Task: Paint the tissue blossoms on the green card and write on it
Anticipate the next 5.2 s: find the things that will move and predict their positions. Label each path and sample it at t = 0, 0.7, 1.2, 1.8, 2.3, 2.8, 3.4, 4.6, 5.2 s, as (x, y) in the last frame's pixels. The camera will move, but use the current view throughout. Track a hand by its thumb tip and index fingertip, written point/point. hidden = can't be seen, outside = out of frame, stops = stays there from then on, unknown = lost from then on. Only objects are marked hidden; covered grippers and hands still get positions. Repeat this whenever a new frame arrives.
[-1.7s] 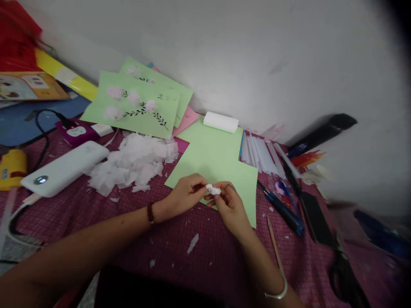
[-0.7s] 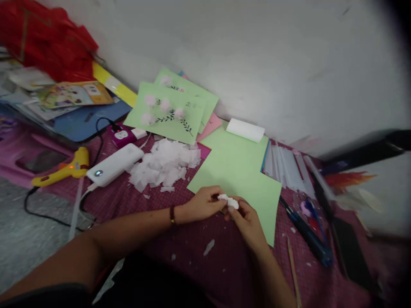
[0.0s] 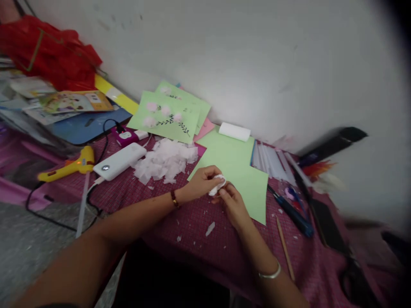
white tissue with pink spots: (217, 185) (237, 178) (232, 181) (230, 184) (234, 195) (235, 190) (242, 192) (235, 188) (235, 206)
left hand: (225, 181)/(220, 181) (243, 180)/(239, 180) (237, 178)/(235, 176) (233, 166)/(226, 170) (238, 194)/(238, 189) (234, 172)/(231, 169) (241, 185)/(237, 181) (233, 167)/(226, 172) (243, 185)/(244, 182)
right hand: (218, 189)/(216, 188) (238, 178)/(240, 184) (242, 179)/(241, 183) (233, 187)/(234, 183) (252, 181)/(250, 185) (252, 183)/(250, 183) (257, 181)/(256, 186) (256, 182)/(255, 187) (244, 186)/(241, 188)

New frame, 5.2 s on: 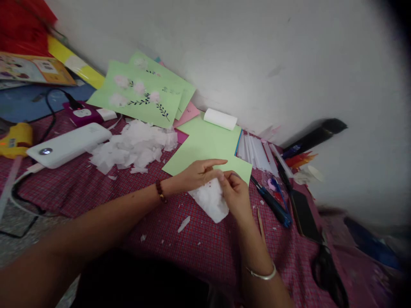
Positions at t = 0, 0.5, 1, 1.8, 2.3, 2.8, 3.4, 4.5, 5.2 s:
white tissue with pink spots: (211, 199) (215, 177) (213, 174) (221, 188) (212, 184) (208, 187) (213, 178) (212, 190) (212, 204)
left hand: (221, 175)/(223, 173) (206, 153)/(203, 157) unknown
right hand: (222, 176)/(220, 179) (236, 172)/(236, 175) (239, 171)/(239, 175) (236, 173)/(234, 179) (235, 171)/(229, 180) (229, 175)/(226, 173) (225, 177)/(223, 175) (233, 176)/(231, 175) (221, 186)/(226, 185)

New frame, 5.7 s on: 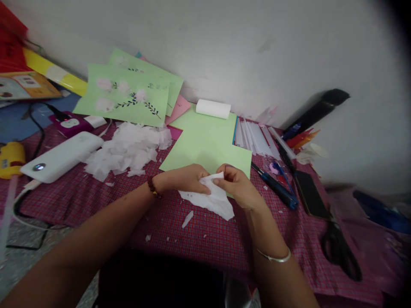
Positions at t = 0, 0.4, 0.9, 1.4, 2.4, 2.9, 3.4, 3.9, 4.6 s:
white tissue with pink spots: (209, 196) (213, 183) (211, 189) (208, 191) (214, 185) (211, 185) (212, 183) (217, 168) (213, 180)
left hand: (208, 192)/(200, 192) (206, 160)/(207, 159) (220, 174)/(216, 171) (216, 173)/(213, 174) (223, 170)/(216, 174) (215, 166)/(212, 173) (212, 167)/(213, 171) (224, 186)/(215, 189) (214, 164)/(208, 175)
right hand: (213, 182)/(217, 179) (227, 170)/(226, 172) (223, 173)/(220, 172) (219, 169)/(219, 172) (227, 167)/(224, 169) (225, 165)/(226, 165) (229, 163)/(233, 167) (226, 165)/(228, 170) (225, 165)/(226, 166)

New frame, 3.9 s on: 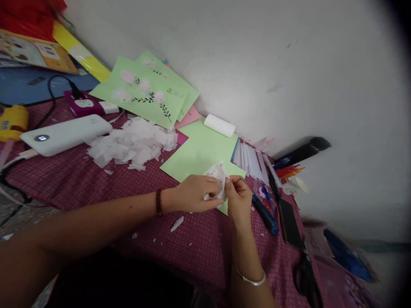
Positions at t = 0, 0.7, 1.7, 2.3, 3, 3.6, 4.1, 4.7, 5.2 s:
white tissue with pink spots: (216, 180) (210, 190) (218, 186) (216, 187) (213, 179) (248, 198) (262, 191) (250, 186) (235, 185)
left hand: (220, 197)/(211, 199) (215, 175)/(206, 185) (217, 194)/(215, 196) (214, 173)/(208, 185) (212, 169)/(211, 175) (239, 228)/(253, 221) (260, 183)/(271, 183) (261, 183)/(244, 183) (249, 176)/(238, 173)
right hand: (225, 179)/(225, 184) (224, 179)/(224, 179) (229, 179)/(228, 183) (224, 180)/(224, 183) (239, 176)/(233, 177) (234, 200)/(235, 191) unknown

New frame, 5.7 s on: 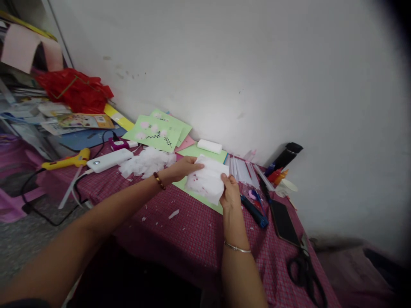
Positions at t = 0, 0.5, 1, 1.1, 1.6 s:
white tissue with pink spots: (207, 178) (204, 186) (200, 183) (201, 184) (203, 181)
left hand: (205, 168)/(205, 170) (195, 157)/(199, 163) (196, 179)/(194, 175) (197, 178)/(195, 175) (194, 177)/(194, 176)

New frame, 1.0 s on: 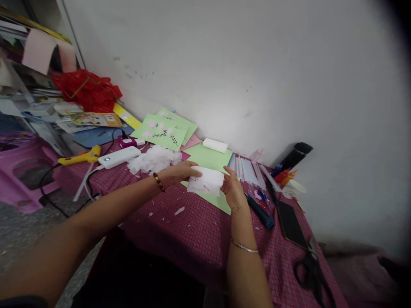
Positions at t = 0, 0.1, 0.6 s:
right hand: (229, 173)/(224, 169) (220, 176)/(217, 173) (217, 180)/(221, 181)

